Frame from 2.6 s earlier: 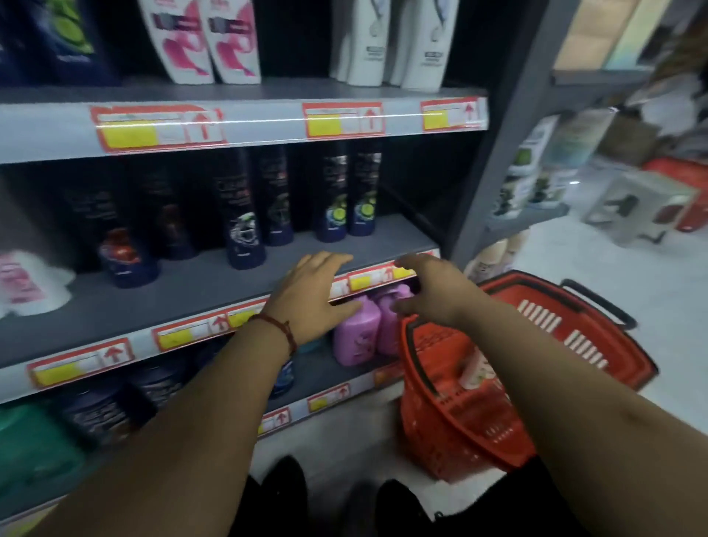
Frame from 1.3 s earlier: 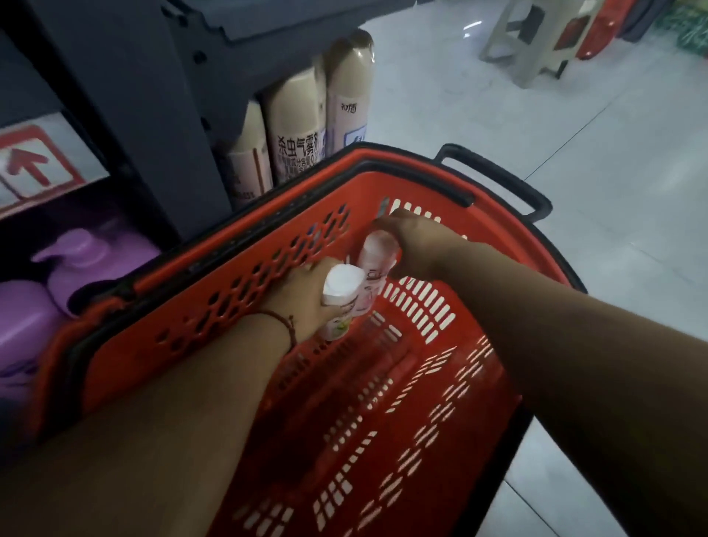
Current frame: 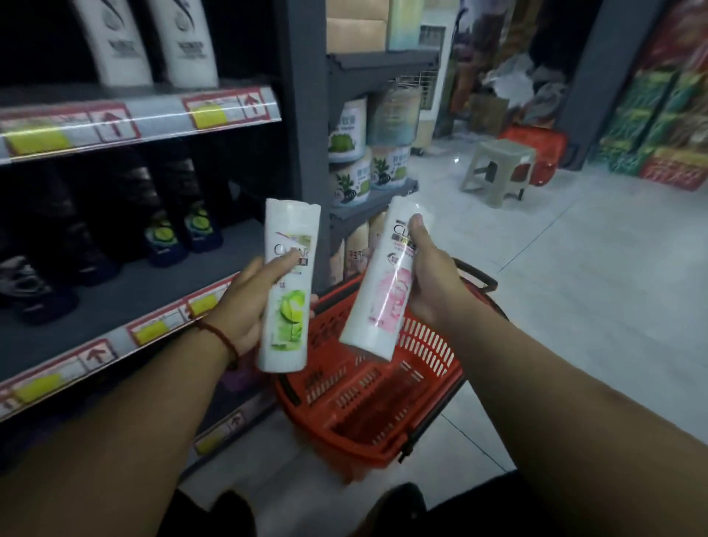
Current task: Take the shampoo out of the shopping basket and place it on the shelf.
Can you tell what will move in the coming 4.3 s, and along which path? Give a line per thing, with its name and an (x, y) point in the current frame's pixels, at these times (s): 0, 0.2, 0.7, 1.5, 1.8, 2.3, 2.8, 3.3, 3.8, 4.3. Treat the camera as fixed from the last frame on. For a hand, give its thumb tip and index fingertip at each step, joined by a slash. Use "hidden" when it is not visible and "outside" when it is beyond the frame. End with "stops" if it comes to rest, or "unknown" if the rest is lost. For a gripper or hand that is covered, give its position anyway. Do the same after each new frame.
white Clear shampoo bottle with green lime label: (288, 286) (242, 286) (52, 328) outside outside outside outside outside outside outside
white Clear shampoo bottle with pink label: (385, 277) (338, 299) (197, 302) outside outside outside outside outside outside outside
left hand: (305, 258)/(304, 259) (244, 241)/(261, 256) (66, 305)/(83, 302) outside outside outside outside outside outside outside
right hand: (409, 219)/(381, 248) (342, 238)/(336, 257) (176, 262)/(166, 287) outside outside outside outside outside outside outside

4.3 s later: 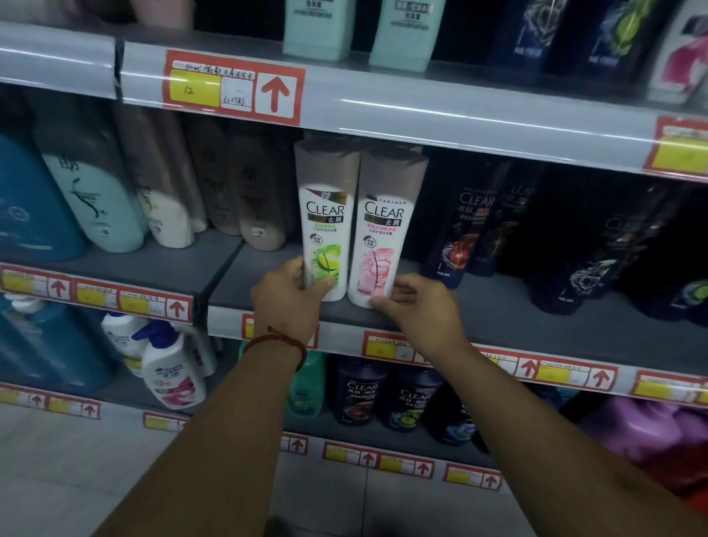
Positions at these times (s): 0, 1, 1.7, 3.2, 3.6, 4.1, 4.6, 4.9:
left hand: (331, 279)/(323, 259) (347, 280)/(318, 256) (343, 287)/(308, 231) (341, 289)/(326, 261) (340, 288)/(319, 252) (318, 312)/(292, 275) (436, 300)/(434, 277) (445, 270)/(423, 246)
right hand: (372, 301)/(380, 282) (364, 296)/(378, 270) (362, 294)/(401, 242) (361, 297)/(385, 270) (360, 297)/(385, 269) (388, 308)/(412, 274) (478, 302)/(486, 281) (473, 289)/(482, 265)

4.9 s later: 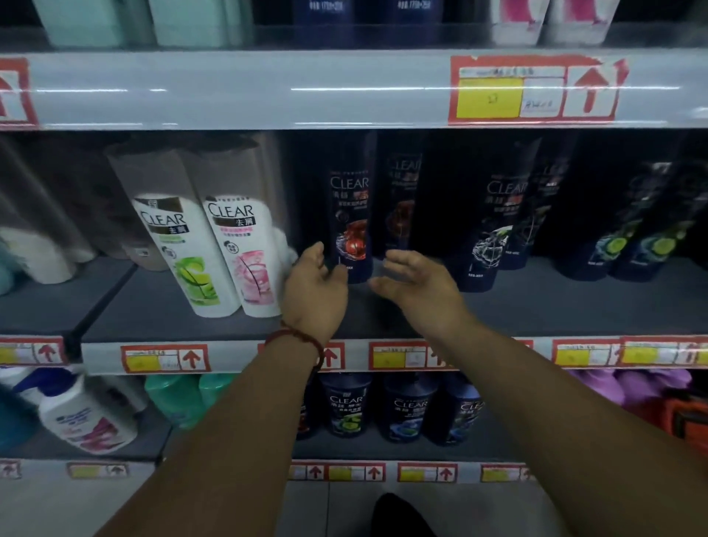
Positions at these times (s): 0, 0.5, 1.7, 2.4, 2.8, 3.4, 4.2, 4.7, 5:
left hand: (341, 264)/(320, 241) (353, 262)/(337, 242) (351, 261)/(330, 243) (351, 261)/(330, 243) (352, 261)/(335, 242) (354, 263)/(340, 240) (349, 283)/(347, 271) (477, 285)/(457, 246) (482, 266)/(457, 246)
right hand: (368, 280)/(383, 252) (360, 290)/(374, 255) (386, 267)/(410, 247) (387, 270)/(413, 243) (394, 266)/(409, 241) (370, 267)/(376, 256) (414, 270)/(419, 263) (504, 278)/(518, 257) (498, 276)/(506, 253)

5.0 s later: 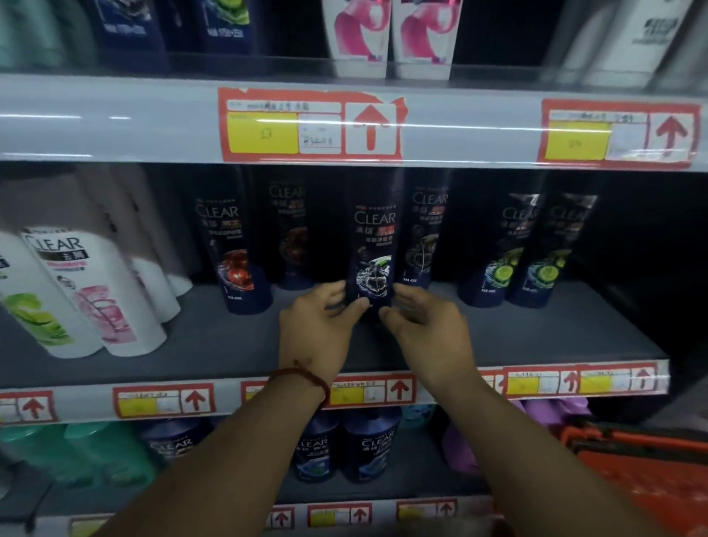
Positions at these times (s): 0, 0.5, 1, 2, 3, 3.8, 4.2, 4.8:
left hand: (367, 297)/(348, 275) (368, 300)/(354, 280) (369, 306)/(358, 282) (359, 307)/(357, 281) (507, 292)/(467, 274) (495, 296)/(485, 285) (501, 295)/(496, 287) (504, 296)/(489, 273)
right hand: (384, 306)/(398, 282) (424, 297)/(431, 273) (412, 300)/(437, 269) (399, 309)/(396, 292) (531, 283)/(558, 267) (528, 296)/(533, 271) stops

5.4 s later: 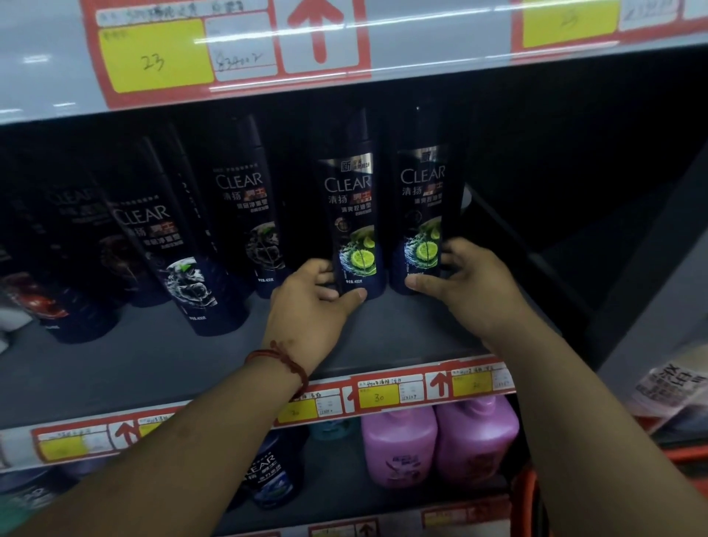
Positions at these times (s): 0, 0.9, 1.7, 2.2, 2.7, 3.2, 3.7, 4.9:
left hand: (365, 286)/(345, 266) (362, 285)/(346, 261) (370, 337)/(349, 253) unknown
right hand: (404, 277)/(418, 250) (400, 278)/(417, 251) (464, 322)/(477, 227) unknown

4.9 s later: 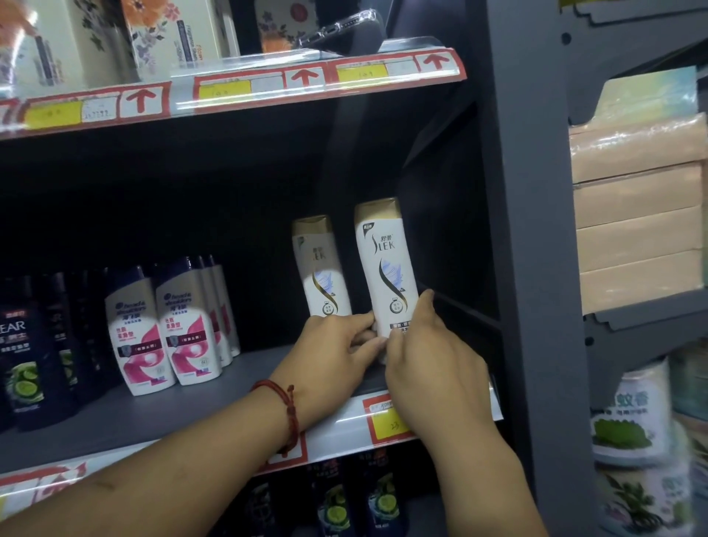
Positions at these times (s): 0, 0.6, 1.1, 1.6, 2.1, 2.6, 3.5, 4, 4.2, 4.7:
left hand: (387, 334)/(400, 316) (359, 324)/(361, 325) (315, 343)/(318, 331) (325, 335)/(327, 312) (322, 341)/(331, 317) (309, 334)/(305, 324) (109, 354)/(86, 357) (132, 363)/(115, 359) stops
right hand: (395, 325)/(432, 274) (427, 291)/(435, 255) (338, 342)/(343, 327) (334, 339)/(340, 325) (337, 341)/(341, 331) (324, 347)/(334, 339) (167, 364)/(206, 338) (178, 369)/(202, 351) stops

